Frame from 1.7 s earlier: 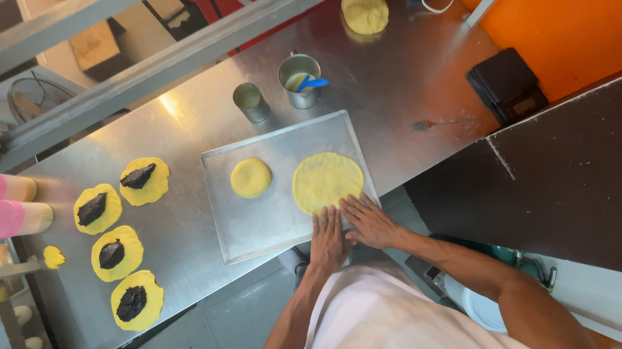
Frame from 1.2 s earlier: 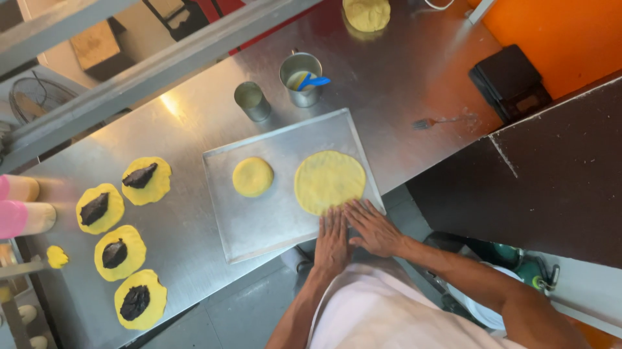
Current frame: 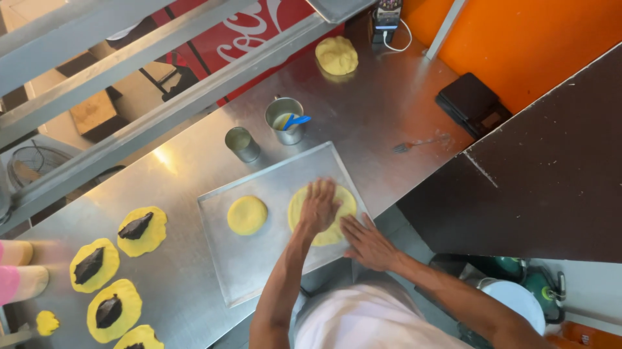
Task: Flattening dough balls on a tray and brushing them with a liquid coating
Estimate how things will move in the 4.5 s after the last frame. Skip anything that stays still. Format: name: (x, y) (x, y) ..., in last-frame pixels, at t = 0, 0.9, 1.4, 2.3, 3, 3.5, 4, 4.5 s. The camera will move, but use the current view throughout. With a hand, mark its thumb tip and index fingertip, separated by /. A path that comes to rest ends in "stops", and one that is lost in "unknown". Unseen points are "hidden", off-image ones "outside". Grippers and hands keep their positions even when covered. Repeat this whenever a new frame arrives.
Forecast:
left hand: (340, 203)/(333, 182) (312, 205)/(304, 185) (300, 236)/(300, 214) (297, 222)/(289, 200) (238, 183)/(222, 167) (251, 154)/(245, 149) (229, 137)/(230, 125) (184, 178)/(211, 170)
right hand: (342, 255)/(339, 227) (307, 264)/(309, 237) (279, 261)/(291, 234) (324, 241)/(327, 228) (245, 162)/(241, 149) (229, 131)/(229, 132) (244, 116)/(236, 123) (223, 224)/(229, 205)

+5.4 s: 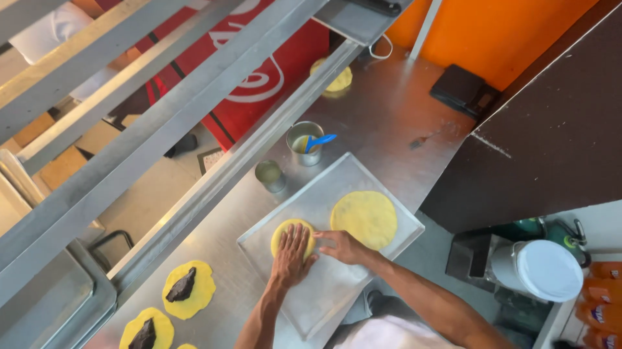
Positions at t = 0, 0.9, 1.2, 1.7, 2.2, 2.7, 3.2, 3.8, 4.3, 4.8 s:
yellow dough round: (293, 239) (290, 245) (287, 248) (286, 251) (287, 247) (287, 248) (290, 246) stops
left hand: (317, 256)/(307, 229) (267, 314)/(267, 293) (263, 322)/(261, 300) (273, 293)/(271, 274) (303, 251)/(278, 239) (313, 236)/(286, 228) (323, 230)/(294, 224) (323, 223)/(303, 219) (264, 314)/(250, 297) (260, 330)/(249, 312)
right hand: (320, 249)/(312, 235) (278, 283)/(277, 247) (270, 291)/(273, 253) (264, 294)/(264, 263) (337, 239)/(328, 220) (367, 212)/(358, 196) (379, 211)/(369, 195) (341, 240)/(337, 228) (277, 263)/(283, 229) (267, 265)/(273, 231)

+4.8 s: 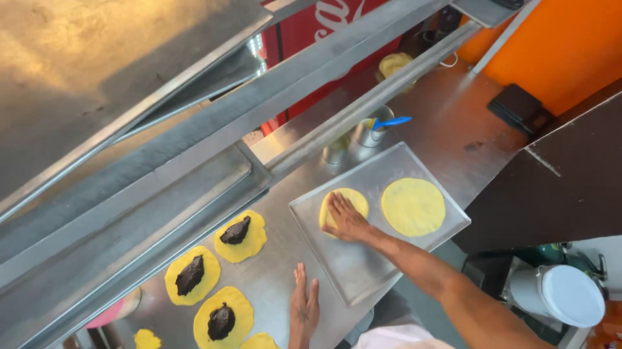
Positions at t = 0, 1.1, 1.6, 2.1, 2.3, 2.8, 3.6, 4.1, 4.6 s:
left hand: (315, 282)/(302, 266) (330, 223)/(319, 212) (349, 213)/(328, 204) (365, 205)/(346, 192) (372, 207)/(352, 195) (390, 211)/(365, 196) (361, 254)/(339, 218) (361, 267)/(341, 226) (360, 276)/(341, 236)
right hand: (322, 227)/(329, 198) (328, 235)/(324, 212) (394, 227)/(385, 211) (428, 230)/(421, 222) (439, 223)/(430, 214) (434, 218)/(423, 211) (353, 246)/(343, 220) (357, 257)/(345, 227) (354, 264)/(342, 237)

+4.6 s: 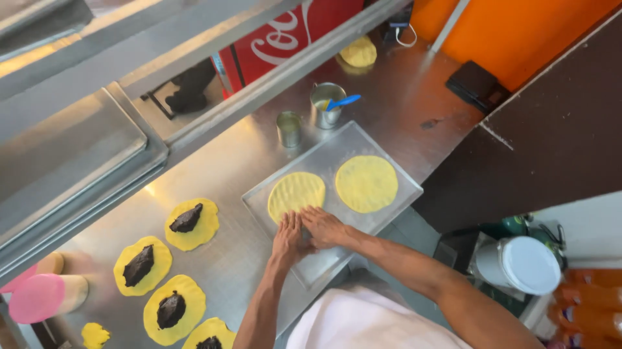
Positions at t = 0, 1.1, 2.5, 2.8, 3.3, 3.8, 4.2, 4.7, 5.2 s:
left hand: (316, 253)/(297, 216) (349, 225)/(314, 200) (295, 252)/(290, 208) (291, 256)/(289, 212) (300, 256)/(290, 219) (342, 249)/(314, 217) (353, 237)/(324, 209) (335, 244)/(313, 218) (304, 202)/(291, 186)
right hand: (311, 242)/(298, 216) (335, 216)/(314, 200) (296, 239)/(291, 207) (282, 245)/(290, 212) (291, 249)/(292, 222) (329, 236)/(316, 211) (346, 226)/(327, 205) (321, 225)/(316, 199) (301, 200)/(306, 181)

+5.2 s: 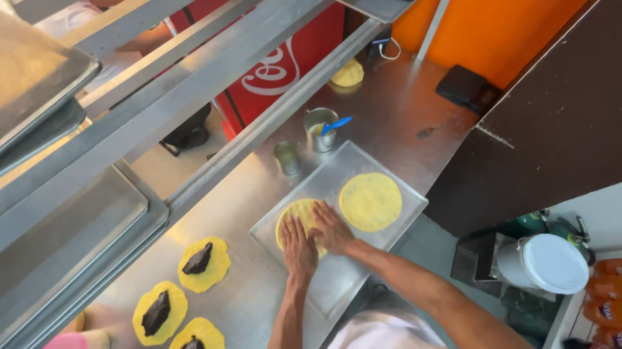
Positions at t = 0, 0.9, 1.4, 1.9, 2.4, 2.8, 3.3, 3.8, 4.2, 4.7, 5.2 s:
left hand: (313, 232)/(298, 218) (304, 225)/(293, 207) (300, 222)/(288, 204) (329, 222)/(325, 200) (348, 220)/(331, 204) (353, 220)/(331, 206) (355, 245)/(330, 230) (350, 263)/(326, 242) (332, 282)/(315, 256) (306, 269)/(295, 250) (296, 238)/(276, 230)
right hand: (310, 230)/(313, 211) (303, 223)/(301, 201) (299, 217)/(288, 201) (391, 188)/(369, 194) (402, 186)/(381, 196) (389, 189)/(373, 195) (343, 243)/(324, 225) (342, 260)/(330, 236) (329, 278)/(322, 252) (307, 293)/(304, 263) (318, 286)/(308, 258)

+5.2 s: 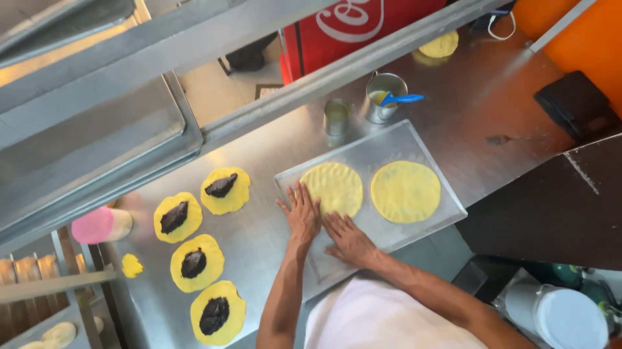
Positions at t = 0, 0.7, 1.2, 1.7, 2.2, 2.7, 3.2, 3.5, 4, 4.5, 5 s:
left hand: (319, 201)/(303, 185) (337, 183)/(324, 166) (361, 188)/(359, 170) (336, 206)/(312, 194) (322, 198)/(301, 189) (308, 194)/(298, 179) (294, 217)/(281, 196) (320, 251)/(326, 223) (348, 242)/(342, 219) (342, 227)/(325, 211) (322, 202)/(311, 183)
right hand: (324, 253)/(323, 224) (350, 243)/(350, 216) (356, 231)/(357, 206) (328, 198)/(328, 172) (319, 190)/(316, 169) (309, 192)/(303, 177) (303, 238)/(303, 214) (324, 248)/(326, 225) (349, 242)/(346, 218) (358, 239)/(348, 217) (329, 252)/(329, 222)

